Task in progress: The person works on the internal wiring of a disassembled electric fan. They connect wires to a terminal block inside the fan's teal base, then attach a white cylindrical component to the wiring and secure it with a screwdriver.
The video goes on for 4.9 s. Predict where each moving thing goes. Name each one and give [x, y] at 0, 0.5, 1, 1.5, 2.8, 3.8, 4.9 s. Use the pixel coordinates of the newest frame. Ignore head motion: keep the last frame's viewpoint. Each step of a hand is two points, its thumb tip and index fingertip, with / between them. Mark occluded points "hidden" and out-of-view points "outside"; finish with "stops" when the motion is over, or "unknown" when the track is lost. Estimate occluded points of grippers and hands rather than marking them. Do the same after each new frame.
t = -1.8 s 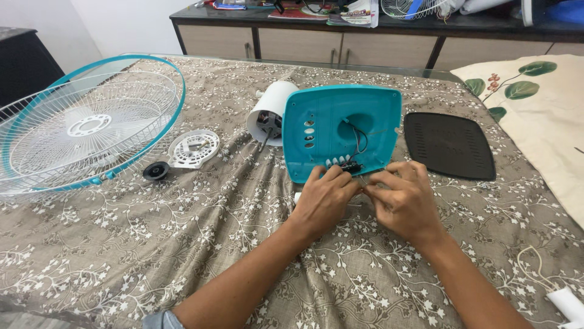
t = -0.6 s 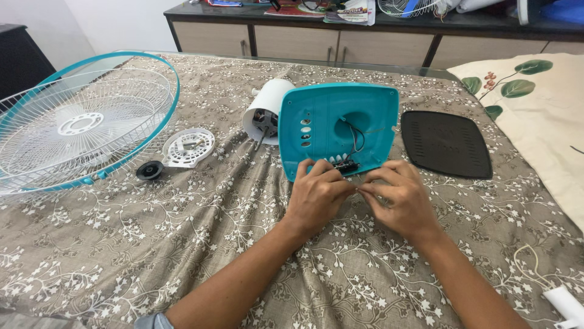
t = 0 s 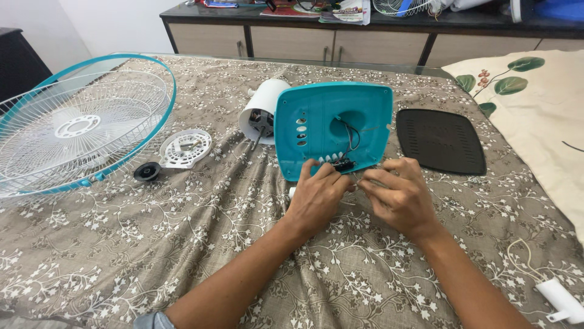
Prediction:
white power cord with stripped wire ends: [353, 183] [339, 170] [345, 182] [337, 172] [328, 151] [339, 148] [333, 151]
left hand: [345, 188]/[348, 187] [343, 175]/[340, 169] [348, 191]/[346, 183] [340, 175]/[338, 172] [328, 153]/[332, 150] [340, 147]/[338, 142] [341, 146]/[337, 143]
right hand: [364, 190]/[361, 184] [360, 200]/[360, 181] [357, 195]/[357, 187] [376, 176]/[376, 170] [356, 151]/[359, 147] [343, 152]/[346, 146] [344, 155]/[344, 143]

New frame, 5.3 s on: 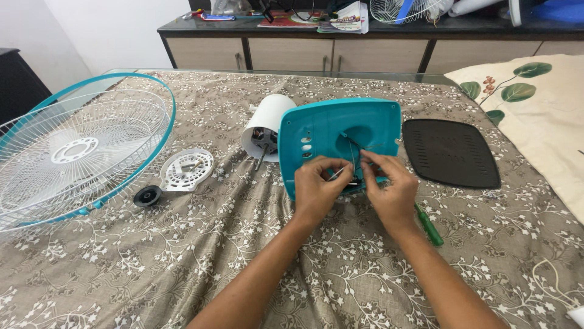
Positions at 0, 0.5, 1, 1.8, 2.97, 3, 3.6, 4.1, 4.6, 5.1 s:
white power cord with stripped wire ends: [340, 171] [343, 175] [345, 177] [354, 180] [352, 171] [352, 171] [343, 172] [341, 172] [339, 171] [343, 177]
left hand: [351, 168]/[347, 164] [353, 177]/[351, 168] [355, 180]/[350, 174] [357, 185]/[351, 183] [351, 169]/[349, 163] [351, 169]/[349, 162] [351, 168]/[348, 167] [351, 168]/[349, 165] [349, 166]/[345, 165] [350, 179]/[349, 173]
right hand: [363, 165]/[362, 151] [365, 175]/[357, 165] [368, 180]/[360, 171] [366, 182]/[365, 176] [360, 174]/[362, 166] [360, 173]/[362, 166] [356, 175]/[357, 167] [356, 174]/[355, 166] [354, 175]/[353, 166] [366, 180]/[356, 172]

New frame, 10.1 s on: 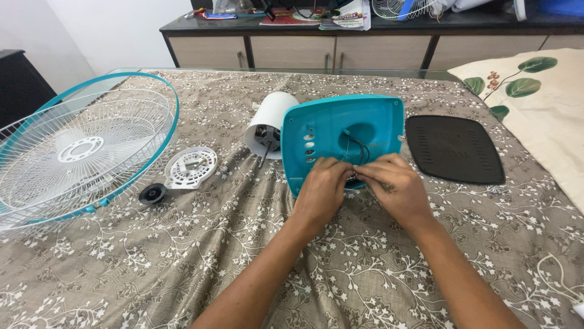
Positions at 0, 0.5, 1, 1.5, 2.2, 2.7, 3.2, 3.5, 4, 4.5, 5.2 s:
right hand: [361, 180]/[356, 168] [360, 178]/[361, 169] [360, 170]/[359, 174] [360, 174]/[363, 166] [361, 173]/[360, 177] [357, 177]/[361, 166] [356, 171]/[354, 173] [363, 173]/[361, 177] [359, 177]/[360, 164] [357, 171]/[356, 170] [360, 173]/[367, 161]

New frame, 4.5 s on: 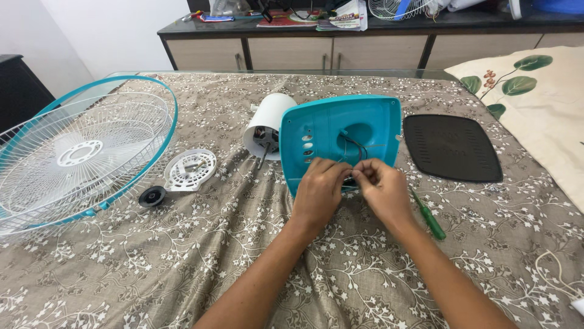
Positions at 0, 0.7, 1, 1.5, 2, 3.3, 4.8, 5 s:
white power cord with stripped wire ends: [351, 170] [349, 170] [348, 169] [352, 171] [349, 171] [346, 182] [344, 170] [347, 169]
left hand: [346, 172]/[348, 167] [341, 170]/[344, 165] [342, 170]/[345, 165] [342, 174]/[350, 165] [342, 173]/[346, 168] [334, 170]/[340, 157] [345, 174]/[342, 169] [347, 176]/[344, 170]
right hand: [354, 171]/[353, 171] [357, 174]/[364, 161] [352, 175]/[354, 166] [359, 176]/[356, 178] [355, 176]/[356, 169] [356, 187]/[359, 175] [392, 152]/[403, 137] [385, 151]/[386, 141]

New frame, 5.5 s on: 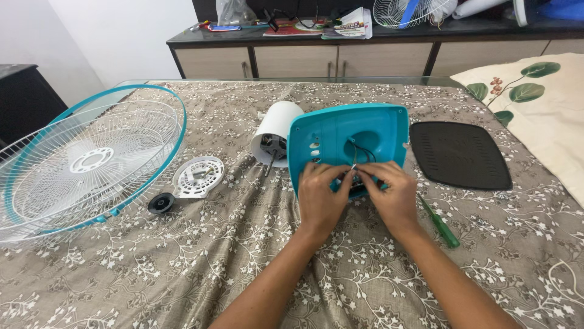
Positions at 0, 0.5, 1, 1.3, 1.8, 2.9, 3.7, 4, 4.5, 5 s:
right hand: [359, 174]/[358, 164] [363, 171]/[365, 163] [365, 170]/[365, 162] [363, 173]/[368, 164] [361, 174]/[372, 161] [363, 174]/[378, 145] [364, 179]/[361, 167] [367, 175]/[366, 169] stops

